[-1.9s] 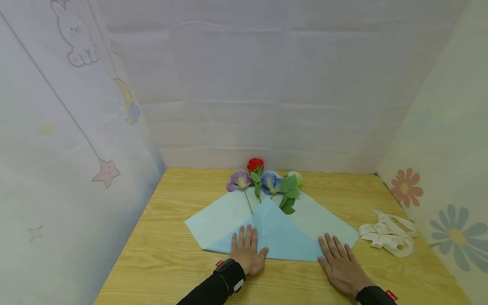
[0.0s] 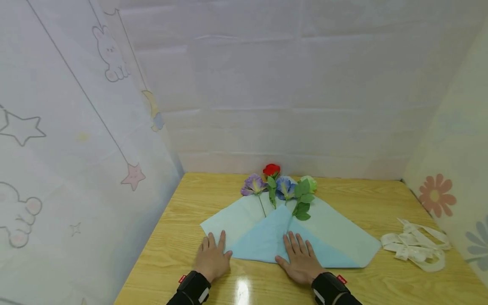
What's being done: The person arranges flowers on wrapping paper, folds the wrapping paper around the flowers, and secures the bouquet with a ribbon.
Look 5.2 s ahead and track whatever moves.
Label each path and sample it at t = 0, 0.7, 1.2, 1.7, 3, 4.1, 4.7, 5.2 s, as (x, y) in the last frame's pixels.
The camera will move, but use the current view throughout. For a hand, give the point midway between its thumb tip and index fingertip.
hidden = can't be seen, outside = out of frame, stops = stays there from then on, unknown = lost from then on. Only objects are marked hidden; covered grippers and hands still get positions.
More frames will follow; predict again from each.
flower bouquet in light blue wrapping paper: (287, 230) (287, 229) (288, 229) (288, 228) (299, 219) stops
left hand: (232, 244) (232, 240) (227, 231) (228, 237) (300, 237) (303, 246) (293, 244) (291, 254)
right hand: (285, 247) (285, 247) (285, 248) (270, 251) (290, 248) (308, 250) (295, 249) (292, 252)

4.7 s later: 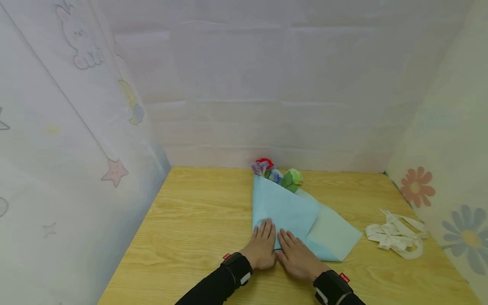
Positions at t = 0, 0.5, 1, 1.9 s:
left hand: (281, 238) (280, 249) (269, 259) unknown

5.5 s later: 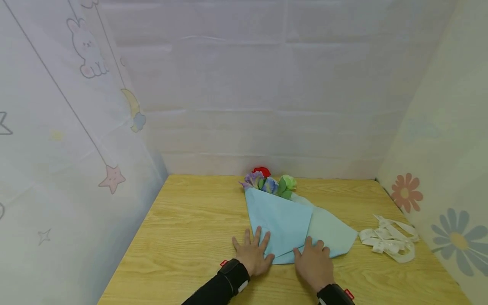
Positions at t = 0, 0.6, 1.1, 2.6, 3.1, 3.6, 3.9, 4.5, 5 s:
flower bouquet in light blue wrapping paper: (282, 222) (282, 222) (282, 223) hidden (259, 212) (255, 213) (256, 213) (262, 216) (263, 218)
right hand: (310, 247) (338, 246) (343, 242) unknown

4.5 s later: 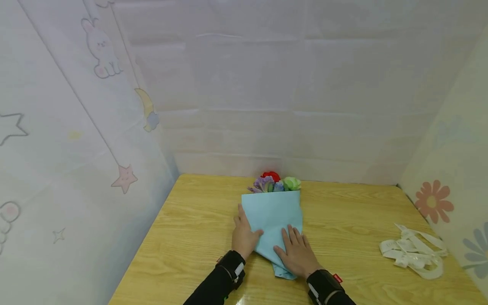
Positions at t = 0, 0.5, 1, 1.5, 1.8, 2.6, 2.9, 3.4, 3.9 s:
flower bouquet in light blue wrapping paper: (274, 221) (275, 222) (275, 224) (275, 228) (276, 230) (276, 228) (274, 228) (252, 220) (219, 216)
left hand: (259, 219) (293, 248) (295, 249) (296, 254) (295, 259) (294, 259) (292, 255) (267, 239) (231, 233)
right hand: (284, 239) (290, 234) (290, 220) (299, 207) (302, 207) (297, 259) (297, 264) (290, 255) (312, 254)

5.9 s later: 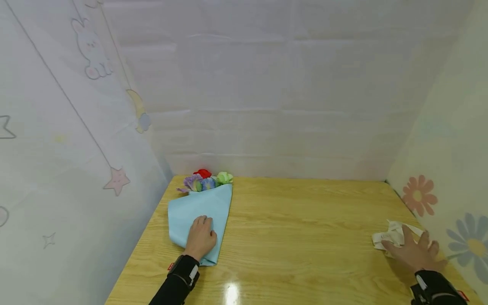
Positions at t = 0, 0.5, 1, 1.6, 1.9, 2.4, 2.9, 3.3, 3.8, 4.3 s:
cream white ribbon: hidden hidden (377, 232) (297, 221) (261, 230) (253, 226) (270, 203) (280, 207) (291, 208) (289, 210)
left hand: (216, 227) (216, 228) (218, 227) (238, 220) (252, 225) (238, 224) (225, 216) (216, 219) (203, 218) (192, 214)

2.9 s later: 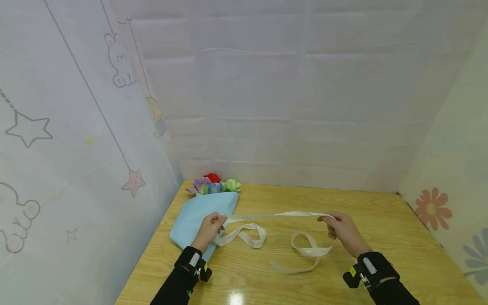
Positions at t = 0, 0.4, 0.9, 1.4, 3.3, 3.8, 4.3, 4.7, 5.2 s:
cream white ribbon: (273, 215) (282, 220) (293, 223) (291, 224) (295, 240) (295, 246) stops
left hand: (229, 223) (219, 225) (207, 222) (197, 218) (195, 221) (203, 226) (199, 223) (197, 225) (197, 228)
right hand: (324, 220) (358, 223) (385, 222) (393, 239) unknown

